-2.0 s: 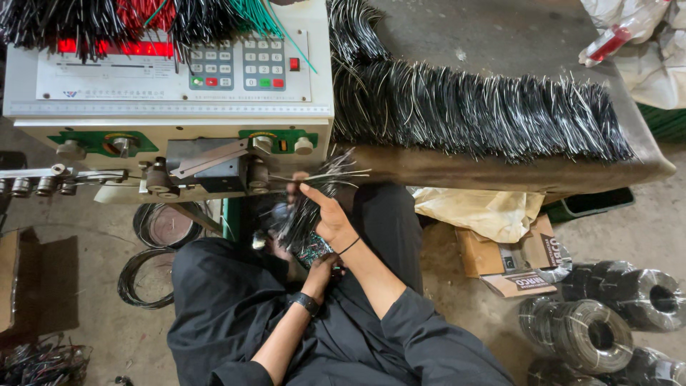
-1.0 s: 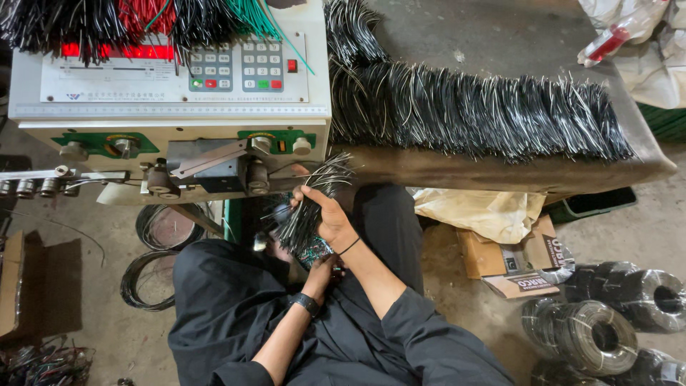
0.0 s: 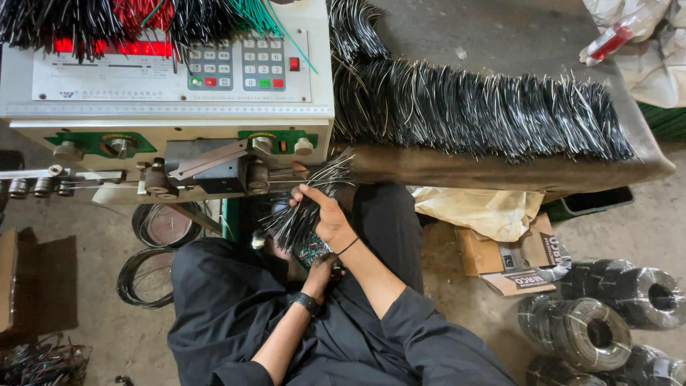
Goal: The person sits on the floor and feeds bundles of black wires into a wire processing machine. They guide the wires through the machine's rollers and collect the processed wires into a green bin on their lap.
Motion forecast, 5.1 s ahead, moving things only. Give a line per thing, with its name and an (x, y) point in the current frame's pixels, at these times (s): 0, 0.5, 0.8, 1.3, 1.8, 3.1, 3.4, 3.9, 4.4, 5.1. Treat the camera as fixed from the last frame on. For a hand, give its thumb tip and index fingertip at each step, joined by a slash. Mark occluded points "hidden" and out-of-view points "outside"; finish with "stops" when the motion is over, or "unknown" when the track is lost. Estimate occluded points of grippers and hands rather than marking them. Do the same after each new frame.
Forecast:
bundle of cut black wires: (308, 206) (307, 208) (307, 205) (308, 205) (317, 208) (287, 185) (295, 182) (294, 178) (299, 178) (304, 187)
left hand: (339, 251)/(346, 254) (338, 252)/(346, 257) (338, 250)/(346, 257) (337, 254)/(347, 256) (343, 259)/(353, 268) (323, 229)/(335, 233) (327, 231)/(337, 238) (329, 229)/(338, 237) (322, 231)/(333, 230) (320, 193)/(308, 171)
right hand: (302, 184)/(298, 182) (301, 187)/(297, 193) (304, 190)/(300, 183) (303, 197)/(297, 195) (310, 200)/(307, 183) (286, 163)/(279, 156) (298, 157)/(294, 162) (298, 155)/(293, 163) (298, 154)/(295, 161) (296, 162)/(288, 150)

